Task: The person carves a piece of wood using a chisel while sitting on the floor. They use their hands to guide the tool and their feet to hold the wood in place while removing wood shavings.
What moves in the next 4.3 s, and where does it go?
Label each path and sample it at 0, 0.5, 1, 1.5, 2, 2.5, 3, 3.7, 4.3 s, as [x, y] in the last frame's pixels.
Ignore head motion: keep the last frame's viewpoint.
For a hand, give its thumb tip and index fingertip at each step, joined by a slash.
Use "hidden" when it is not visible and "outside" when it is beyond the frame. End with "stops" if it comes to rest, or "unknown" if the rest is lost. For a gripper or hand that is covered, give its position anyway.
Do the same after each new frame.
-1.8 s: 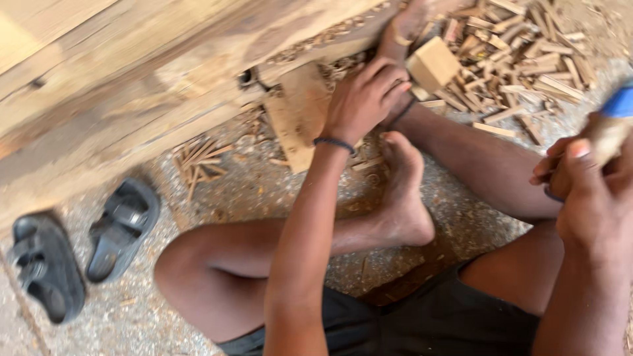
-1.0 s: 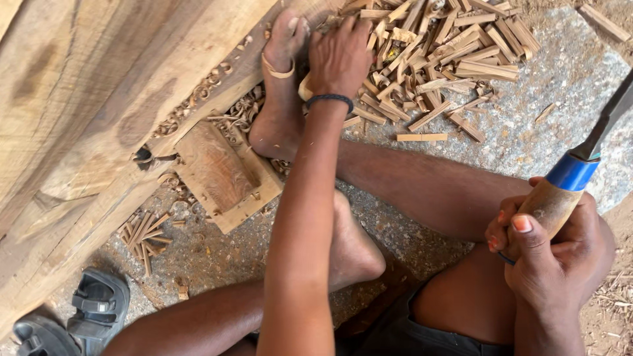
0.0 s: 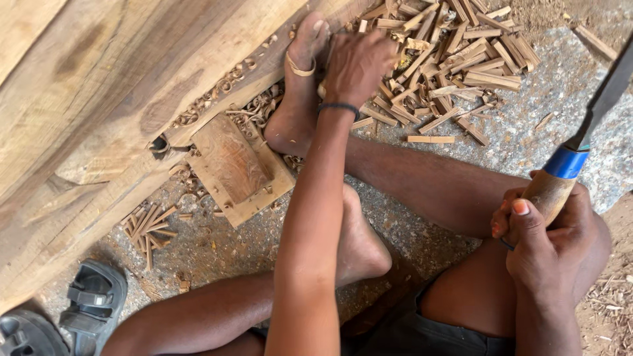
chisel with wooden handle and blue band: [566, 162] [498, 165] [443, 168] [365, 177] [308, 208] [298, 215] [298, 210] [293, 209] [298, 191]
thin wooden strip: hidden hidden [260, 138] [251, 131] [254, 116] [261, 110] stops
left hand: [392, 62]/[387, 57] [255, 129]/[254, 120] [242, 150]/[240, 137] [253, 161]/[215, 129] [253, 144]/[212, 118] [319, 193]/[306, 146] [327, 185]/[320, 139] [322, 167]/[315, 151] [322, 125]/[322, 126]
right hand: [519, 187]/[536, 173] [536, 194]/[526, 195] [425, 200]/[433, 198] [362, 213]/[372, 211] [315, 242]/[322, 217] [309, 247]/[311, 208] [302, 243]/[305, 206] [286, 248]/[296, 212] [278, 231]/[278, 196]

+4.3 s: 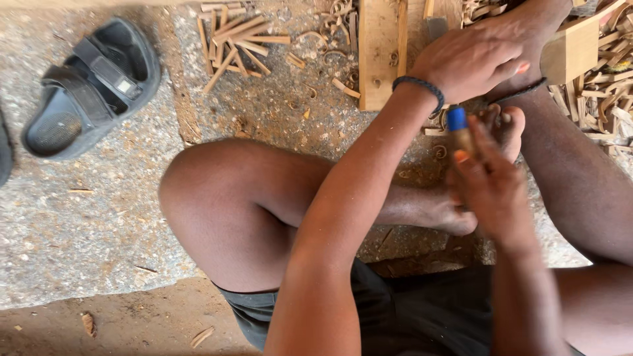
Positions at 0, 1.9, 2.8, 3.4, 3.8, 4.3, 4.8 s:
chisel with wooden handle and blue band: [456, 119] [448, 78] [479, 124] [466, 102] [458, 87] [503, 83] [550, 125]
thin wooden strip: [429, 8] [429, 8] [429, 8] [429, 8] [429, 8] [429, 8] outside
left hand: [525, 65]/[504, 65] [512, 25]/[488, 20] [544, 93]/[502, 92] [544, 60]/[501, 66] [527, 41]/[488, 52] [527, 68]/[512, 58] [429, 41]/outside
right hand: [461, 151]/[470, 112] [449, 110]/[460, 77] [488, 160]/[509, 126] [469, 138]/[477, 106] [461, 121]/[474, 88] [496, 121]/[502, 89] [538, 165]/[556, 134]

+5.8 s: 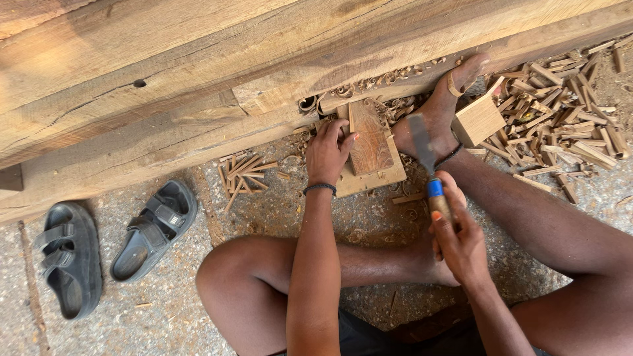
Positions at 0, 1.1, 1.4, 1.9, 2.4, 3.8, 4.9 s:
chisel with wooden handle and blue band: [434, 188] [400, 196] [395, 195] [385, 164] [406, 174] [407, 170] [423, 191]
left hand: [356, 137]/[344, 124] [440, 167]/[417, 167] [432, 156]/[421, 160] [428, 135]/[408, 142] [446, 135]/[450, 130] [431, 133]/[426, 122] [364, 131]/[351, 122]
right hand: [436, 217]/[448, 190] [411, 218]/[412, 198] [402, 220]/[406, 199] [386, 187]/[391, 168] [406, 194]/[404, 174] [401, 183]/[404, 166] [426, 217]/[435, 192]

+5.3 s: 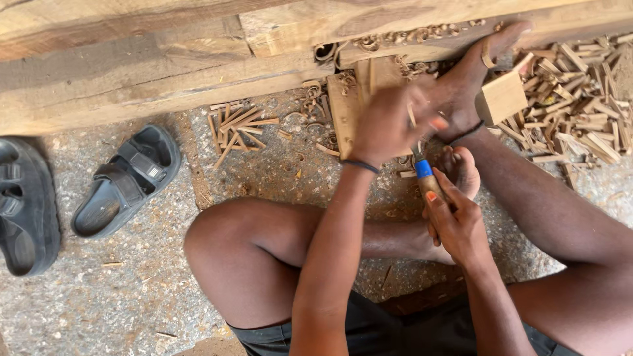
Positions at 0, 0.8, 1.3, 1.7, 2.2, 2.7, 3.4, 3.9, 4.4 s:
chisel with wooden handle and blue band: [422, 169] [415, 163] [410, 160] [401, 152] [401, 129] [416, 159] [402, 136] [498, 158] [471, 165]
left hand: [448, 122]/[425, 102] [457, 127]/[434, 133] [450, 119]/[436, 121] [446, 111]/[428, 116] [452, 90]/[438, 84] [462, 122]/[456, 118] [450, 98]/[436, 89] [384, 95]/[364, 66] [380, 102]/[366, 80]
right hand: [434, 197]/[436, 172] [425, 188]/[422, 169] [416, 188]/[420, 169] [410, 172]/[415, 152] [405, 155]/[406, 135] [422, 183]/[419, 160] [407, 159]/[407, 140] [492, 182]/[503, 161] [469, 192]/[477, 172]

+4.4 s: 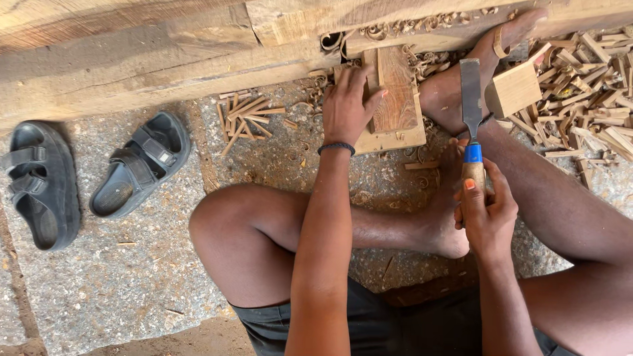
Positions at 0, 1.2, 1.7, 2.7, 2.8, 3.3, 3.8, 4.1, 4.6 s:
chisel with wooden handle and blue band: [473, 153] [415, 158] [402, 138] [537, 143] [514, 146] [525, 147] [548, 140] [554, 135] outside
thin wooden strip: [380, 67] [374, 61] [374, 61] [366, 70] [354, 65] hidden hidden hidden hidden
left hand: [384, 91]/[370, 69] [458, 128]/[441, 112] [442, 98]/[427, 98] [382, 82]/[353, 78] [364, 71]/[347, 74] [294, 93]/[250, 63] [387, 137]/[363, 76] [383, 135]/[364, 77] [467, 128]/[466, 94]
right hand: [469, 180]/[479, 160] [422, 181]/[424, 162] [404, 157]/[409, 138] [523, 170]/[537, 154] [502, 175]/[516, 157] [513, 175]/[520, 159] [533, 168]/[536, 155] [540, 164]/[543, 150] outside

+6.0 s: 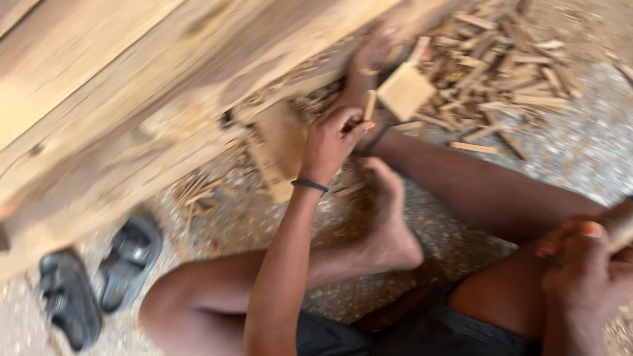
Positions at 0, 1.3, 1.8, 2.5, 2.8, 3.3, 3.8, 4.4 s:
chisel with wooden handle and blue band: [621, 218] [426, 189] [351, 209] [334, 206] [332, 204] [334, 204] [333, 203] [326, 204]
thin wooden strip: [370, 105] [276, 122] stops
left hand: [369, 125]/[359, 116] [286, 142]/[269, 114] [302, 140]/[270, 105] [369, 182]/[358, 174] [367, 180]/[356, 172] [366, 177]/[357, 172] [365, 178]/[359, 167] [366, 167]/[350, 168]
right hand: [593, 231]/[579, 239] [419, 226]/[431, 204] [358, 244]/[369, 213] [335, 237]/[345, 206] [331, 236]/[342, 204] [334, 235]/[344, 204] [331, 234]/[341, 203] [319, 234]/[328, 206]

